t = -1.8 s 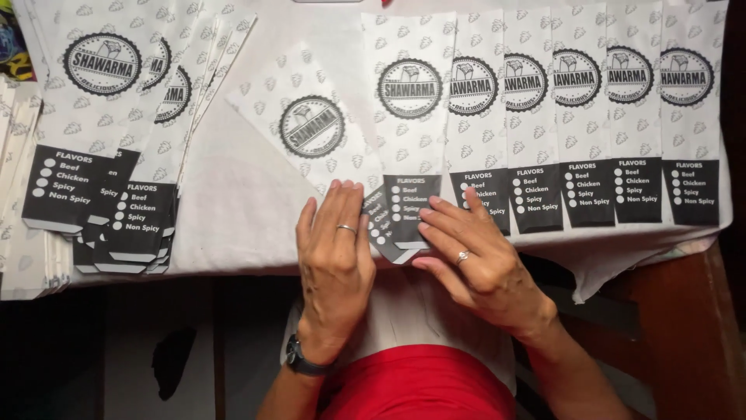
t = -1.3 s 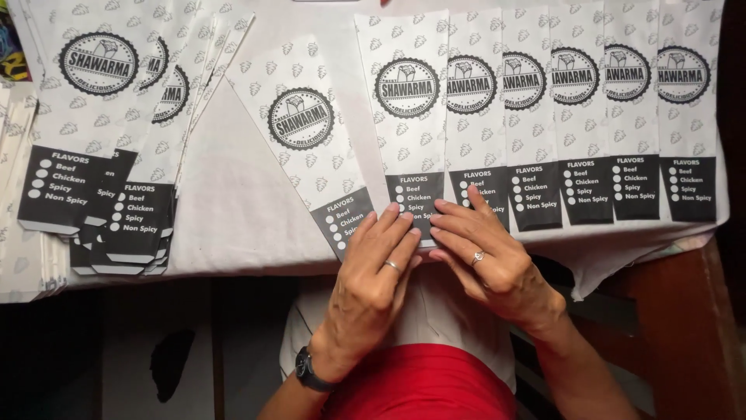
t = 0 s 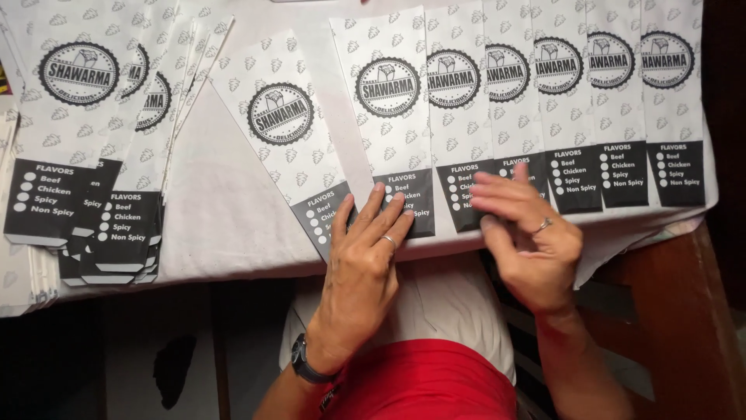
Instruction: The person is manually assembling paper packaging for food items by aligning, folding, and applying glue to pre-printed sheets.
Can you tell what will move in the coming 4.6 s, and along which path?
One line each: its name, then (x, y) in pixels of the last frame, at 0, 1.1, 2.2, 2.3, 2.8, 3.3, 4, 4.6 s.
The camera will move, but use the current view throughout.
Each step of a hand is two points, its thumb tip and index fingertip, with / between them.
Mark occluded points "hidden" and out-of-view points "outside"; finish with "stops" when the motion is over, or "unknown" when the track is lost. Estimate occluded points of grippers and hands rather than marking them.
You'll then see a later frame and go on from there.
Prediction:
printed shawarma paper sleeve: (294, 146) (331, 136) (341, 137) (341, 137) (338, 137) stops
left hand: (377, 244)/(411, 211) (357, 236)/(364, 203) (365, 254)/(363, 242) (364, 250)/(362, 242) (347, 236)/(361, 229) (360, 236)/(361, 229) (365, 236)/(361, 237) (367, 234)/(361, 228)
right hand: (484, 209)/(473, 205) (422, 236)/(424, 225) (384, 250)/(387, 240) (386, 247)/(388, 240) (391, 237)/(388, 236) (393, 232)/(387, 234) (385, 235)/(389, 236) (391, 232)/(387, 235)

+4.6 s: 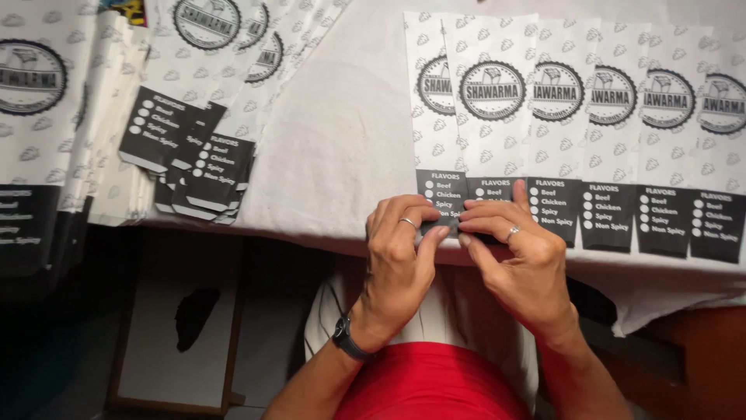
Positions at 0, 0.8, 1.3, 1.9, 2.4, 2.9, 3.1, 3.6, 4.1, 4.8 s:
printed shawarma paper sleeve: (246, 100) (380, 116) (393, 120) (382, 118) (378, 116) (377, 119) (377, 119) (383, 121) stops
printed shawarma paper sleeve: (234, 68) (349, 95) (360, 102) (329, 112) stops
printed shawarma paper sleeve: (190, 61) (310, 95) (316, 93) (289, 99) stops
left hand: (440, 226)/(436, 219) (373, 196)/(378, 166) (354, 191)/(362, 165) (408, 219)/(408, 189) (370, 215)/(395, 189) (414, 239)/(447, 210) (390, 234)/(400, 211) (379, 236)/(380, 222) (374, 224)/(374, 224) (349, 225)/(375, 213)
right hand: (465, 229)/(463, 232) (462, 237)/(455, 227) (450, 240)/(429, 225) (473, 236)/(474, 213) (478, 232)/(476, 214) (475, 234)/(478, 212) (457, 237)/(453, 216) (398, 247)/(401, 226) (395, 226)/(400, 229) (401, 226)/(393, 223)

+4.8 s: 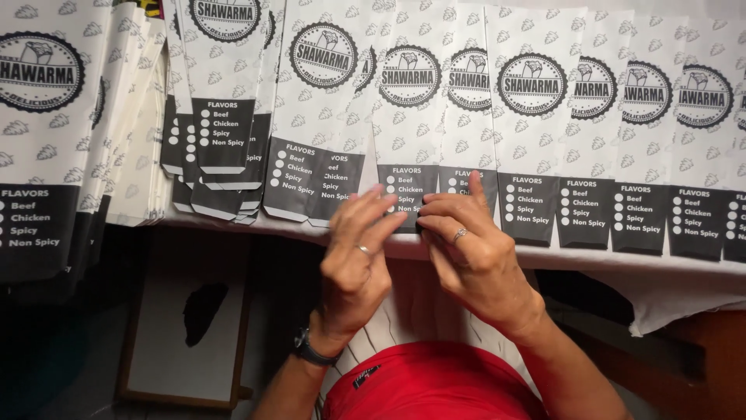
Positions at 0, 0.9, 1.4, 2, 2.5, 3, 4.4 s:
printed shawarma paper sleeve: (311, 100) (289, 107) stops
left hand: (375, 227)/(403, 215) (294, 207)/(301, 190) (329, 229)/(326, 225) (344, 219)/(329, 218) (297, 228)/(296, 220) (290, 232)/(287, 213) (262, 206)/(268, 207)
right hand: (427, 228)/(420, 225) (363, 237)/(345, 219) (352, 237)/(357, 236) (358, 221)/(358, 226) (355, 223)/(350, 223) (302, 235)/(296, 218) (302, 211)/(301, 215)

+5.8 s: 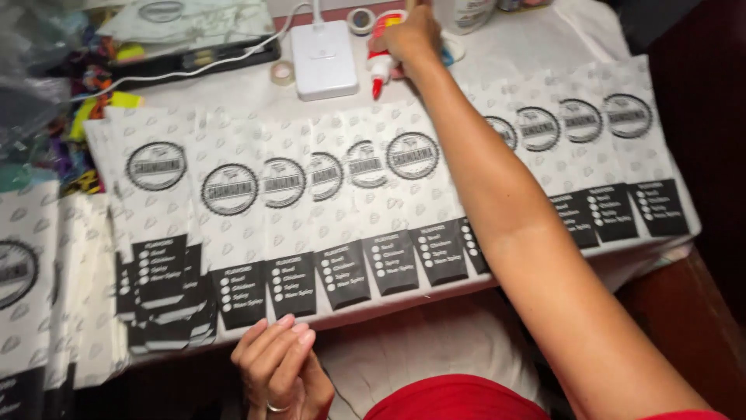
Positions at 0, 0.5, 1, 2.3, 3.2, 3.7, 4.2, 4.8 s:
white glue bottle with red nozzle: (386, 42) outside outside (729, 252) outside outside (739, 255) (698, 258)
left hand: (305, 337)/(310, 340) (545, 246)/(558, 229) (650, 228)/(648, 223) (647, 252)/(648, 224) (628, 232)/(640, 225) (664, 226)/(669, 223) (610, 249)/(612, 235) (598, 266)/(610, 234)
right hand: (368, 48)/(402, 25) outside outside (693, 254)/outside (731, 251)/outside outside (718, 259)/outside (670, 268)/(719, 264)

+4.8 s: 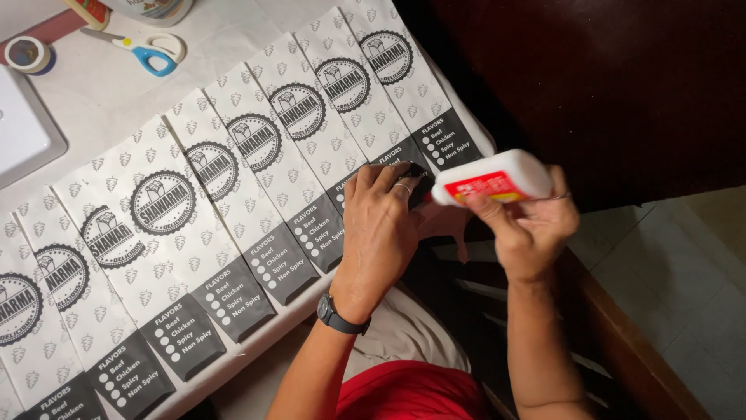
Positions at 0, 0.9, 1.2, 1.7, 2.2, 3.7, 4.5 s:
white glue bottle with red nozzle: (492, 182) (489, 184) (516, 171) (529, 169) (472, 194) (483, 196) (421, 219)
left hand: (418, 223)/(414, 187) (410, 196)/(416, 186) (401, 190)/(416, 187) (408, 200)/(416, 193) (379, 243)/(369, 222) (320, 237)/(324, 238) (351, 269)/(328, 253)
right hand: (472, 201)/(510, 180) (465, 201)/(508, 180) (496, 183)/(546, 164) (505, 180)/(562, 163) (453, 213)/(496, 187) (477, 210)/(502, 192) (398, 237)/(441, 211)

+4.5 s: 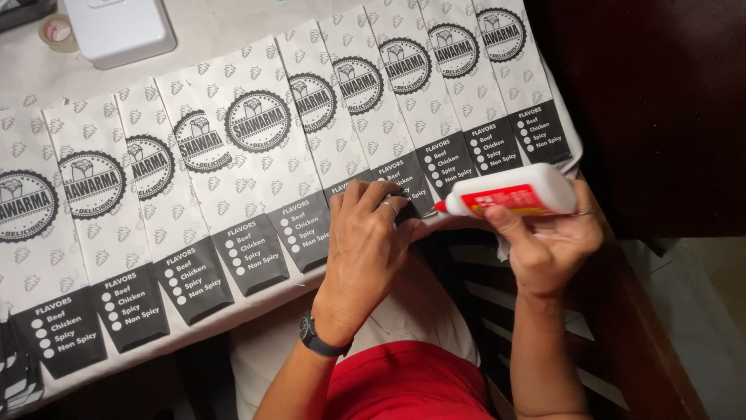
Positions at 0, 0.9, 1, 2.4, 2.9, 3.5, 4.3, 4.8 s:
white glue bottle with red nozzle: (511, 195) (526, 199) (507, 202) (459, 207) (411, 225) (407, 226) (434, 220) (345, 238)
left hand: (424, 229)/(406, 209) (359, 214)/(369, 218) (351, 220)/(358, 224) (338, 235)/(356, 232) (305, 263)/(299, 249) (307, 265)/(299, 250) (293, 267)/(310, 243) (259, 287)/(253, 271)
right hand: (483, 207)/(532, 191) (514, 208)/(549, 187) (498, 212)/(538, 174) (439, 225)/(484, 203) (398, 242)/(434, 222) (397, 241)/(430, 214) (419, 233)/(466, 204) (337, 258)/(369, 225)

